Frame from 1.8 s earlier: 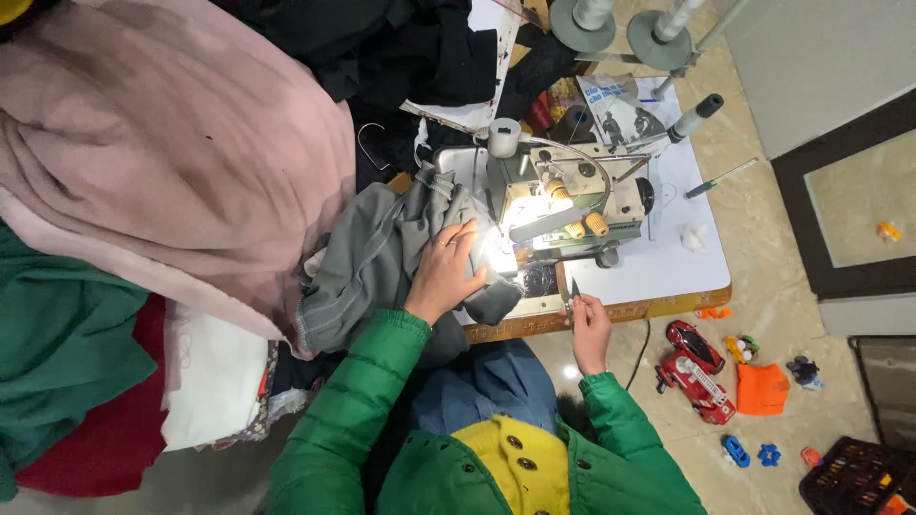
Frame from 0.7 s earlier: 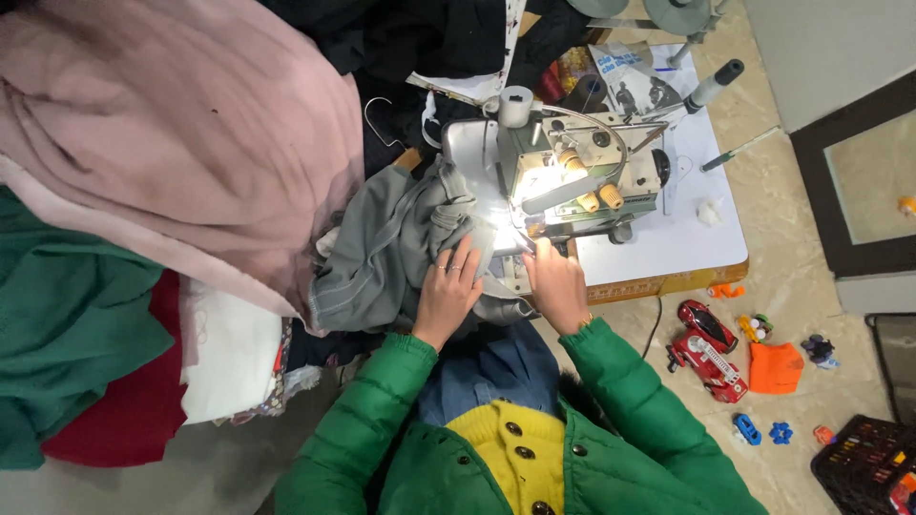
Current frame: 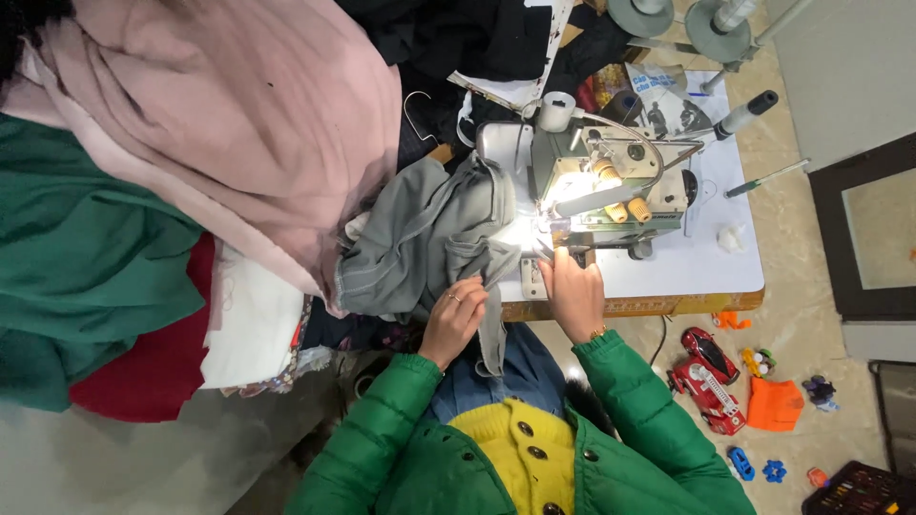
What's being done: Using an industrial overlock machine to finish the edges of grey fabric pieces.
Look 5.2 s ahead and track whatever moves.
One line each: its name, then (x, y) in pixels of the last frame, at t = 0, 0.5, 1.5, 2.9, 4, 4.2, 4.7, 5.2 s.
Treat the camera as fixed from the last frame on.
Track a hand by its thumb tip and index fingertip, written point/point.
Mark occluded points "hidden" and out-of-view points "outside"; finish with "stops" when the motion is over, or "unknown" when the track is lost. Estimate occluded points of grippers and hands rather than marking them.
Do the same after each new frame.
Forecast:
grey fabric garment: (425, 243) (433, 245) (456, 272) (440, 268) (444, 253) (441, 252) (449, 268) (435, 283)
metal thread snips: (545, 246) (547, 250) hidden hidden hidden (574, 288) (655, 271) (680, 280)
left hand: (482, 298)/(488, 295) (488, 330)/(492, 326) (458, 158)/(459, 167) (482, 262)/(480, 262) (581, 307)/(565, 305) (559, 297)/(557, 288) (481, 226)/(472, 225) (367, 211)/(385, 210)
right hand: (539, 262)/(557, 267) (533, 258)/(549, 266) (535, 309)/(530, 303) (544, 258)/(552, 257) (576, 300)/(589, 289) (568, 290)/(582, 271) (650, 277)/(661, 259) (608, 295)/(605, 299)

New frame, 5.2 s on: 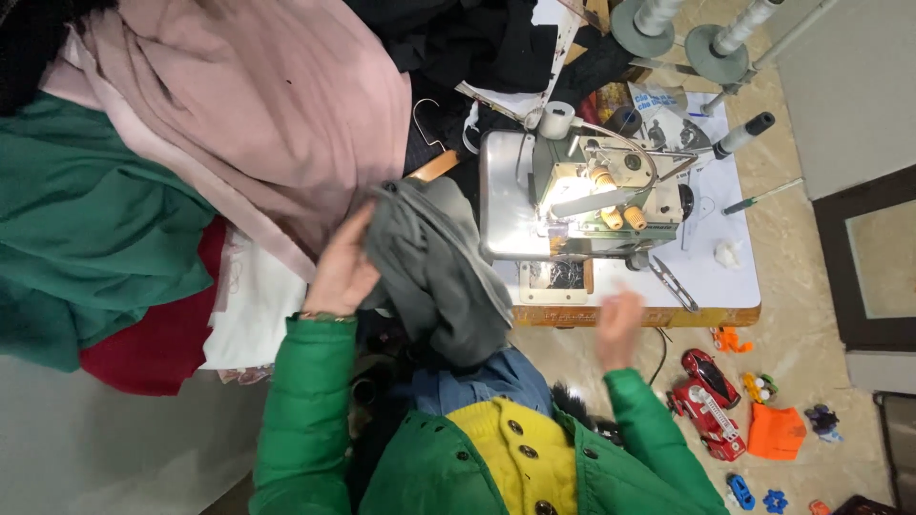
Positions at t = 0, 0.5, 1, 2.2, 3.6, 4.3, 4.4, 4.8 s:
grey fabric garment: (437, 272) (330, 159) (412, 223) (426, 242) (430, 229) stops
left hand: (374, 199)/(392, 200) (256, 200)/(281, 101) (479, 187)/(491, 196) (518, 269)/(513, 249) (531, 294)/(538, 247) (549, 291)/(542, 246) (551, 289)/(541, 247) (554, 279)/(540, 239)
right hand: (606, 298)/(603, 302) (403, 274)/(410, 212) (504, 226)/(521, 194) (545, 278)/(536, 279) (541, 267)/(545, 265) (540, 280)/(533, 282) (544, 279)/(537, 280) (548, 270)/(540, 272)

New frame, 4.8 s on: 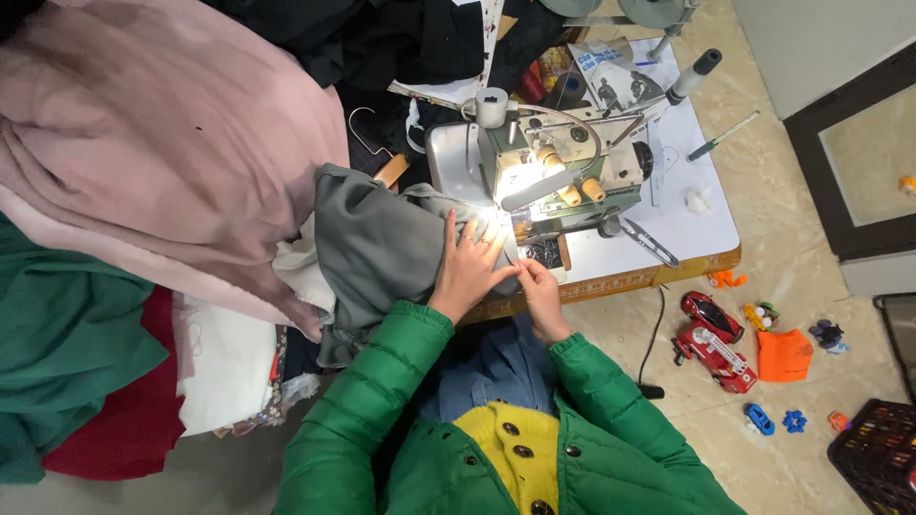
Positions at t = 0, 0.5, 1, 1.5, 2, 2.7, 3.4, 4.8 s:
grey fabric garment: (389, 250) (389, 245) (388, 245) (391, 248) (390, 247) (408, 249) (417, 270) (393, 223)
left hand: (523, 270)/(502, 232) (522, 272)/(505, 239) (518, 281)/(507, 242) (522, 281)/(512, 243) (522, 272)/(510, 237) (423, 293)/(378, 246) (307, 190)/(305, 190) (515, 284)/(512, 246)
right hand: (516, 261)/(509, 265) (513, 260)/(508, 264) (514, 265)/(510, 270) (513, 268)/(511, 270) (515, 257)/(511, 261) (504, 279)/(508, 277) (516, 305)/(497, 295) (514, 293)/(506, 306)

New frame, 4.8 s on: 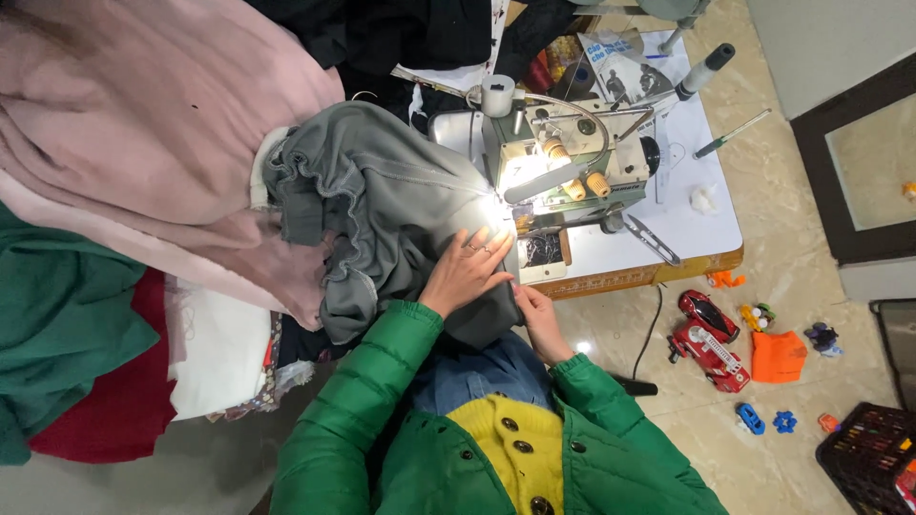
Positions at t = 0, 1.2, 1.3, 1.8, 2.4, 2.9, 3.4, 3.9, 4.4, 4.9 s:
left hand: (516, 277)/(514, 240) (516, 275)/(514, 239) (516, 274)/(513, 240) (515, 275)/(511, 240) (515, 273)/(511, 240) (506, 270)/(505, 234) (437, 204)/(442, 173) (526, 277)/(523, 238) (523, 277)/(518, 239) (519, 273)/(515, 237)
right hand: (514, 287)/(505, 299) (516, 267)/(508, 274) (516, 263)/(508, 272) (514, 268)/(512, 282) (514, 263)/(510, 274) (517, 269)/(513, 278) (509, 284)/(509, 283) (523, 282)/(518, 279) (523, 271)/(514, 270) (519, 262)/(515, 265)

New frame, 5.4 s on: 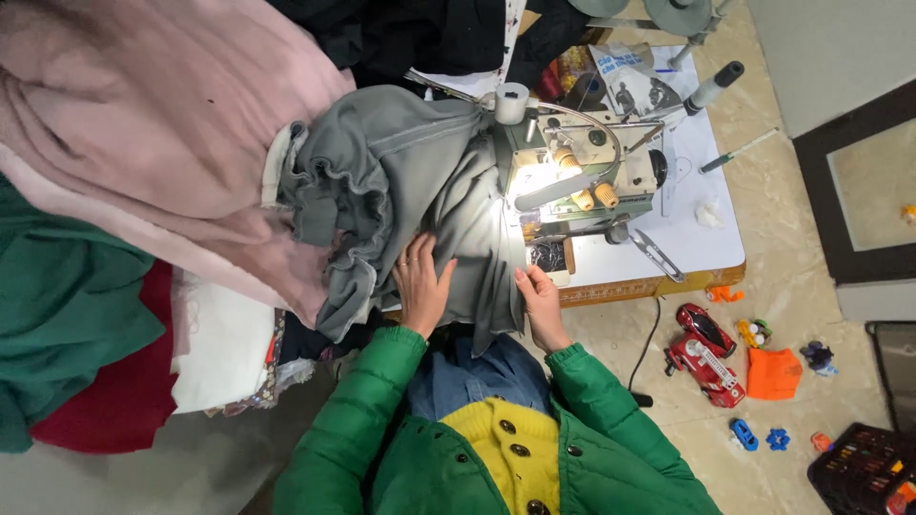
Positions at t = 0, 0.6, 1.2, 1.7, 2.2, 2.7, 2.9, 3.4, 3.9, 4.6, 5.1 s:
metal thread snips: (655, 255) (655, 255) (660, 220) stops
left hand: (451, 261)/(434, 235) (437, 198)/(441, 195) (446, 246)/(451, 223) (531, 279)/(528, 242) (531, 279)/(527, 244) (530, 277)/(527, 243) (534, 278)/(531, 244) (526, 277)/(529, 242) (453, 236)/(472, 205) (526, 278)/(527, 247) (525, 273)/(525, 246)
right hand: (521, 271)/(515, 274) (550, 271)/(546, 265) (659, 220)/(683, 207) (527, 270)/(521, 272) (527, 271)/(523, 271) (528, 268)/(521, 267) (530, 267)/(524, 265) (529, 266)/(522, 269) (523, 268)/(520, 270) (527, 262)/(524, 271) (509, 278)/(502, 279)

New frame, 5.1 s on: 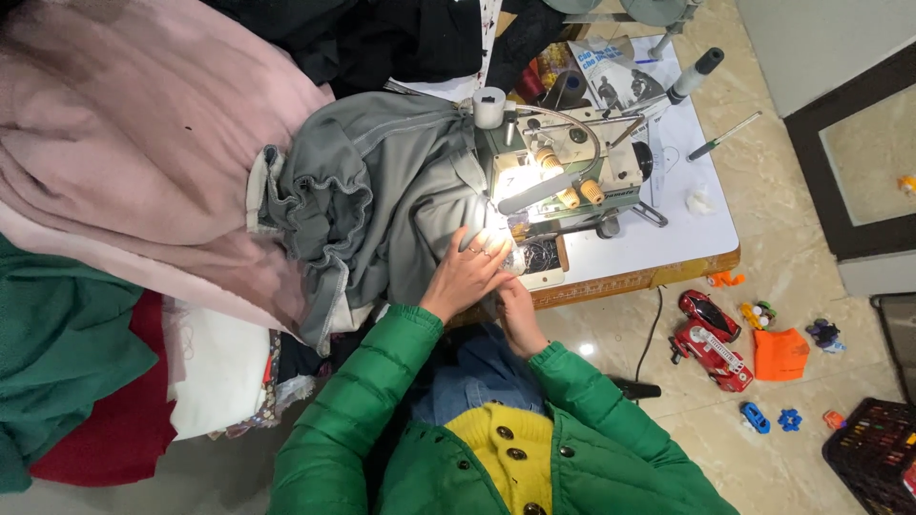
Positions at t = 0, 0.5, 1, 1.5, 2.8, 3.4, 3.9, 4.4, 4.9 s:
metal thread snips: (650, 213) (650, 213) (650, 213) (650, 213) (623, 217) (622, 219) (614, 251) (491, 244) (507, 258)
left hand: (511, 273)/(509, 245) (506, 262)/(496, 243) (497, 247)/(477, 238) (483, 225)/(479, 204) (478, 221)/(478, 197) (475, 222)/(475, 196) (467, 259)/(466, 238) (452, 261)/(463, 245) (456, 301)/(464, 295)
right hand: (497, 278)/(490, 280) (491, 276)/(483, 271) (486, 275)/(481, 264) (567, 255)/(551, 256) (629, 220)/(629, 231) (630, 224)/(632, 228) (631, 269)/(620, 264) (504, 258)/(516, 247) (513, 265)/(522, 272)

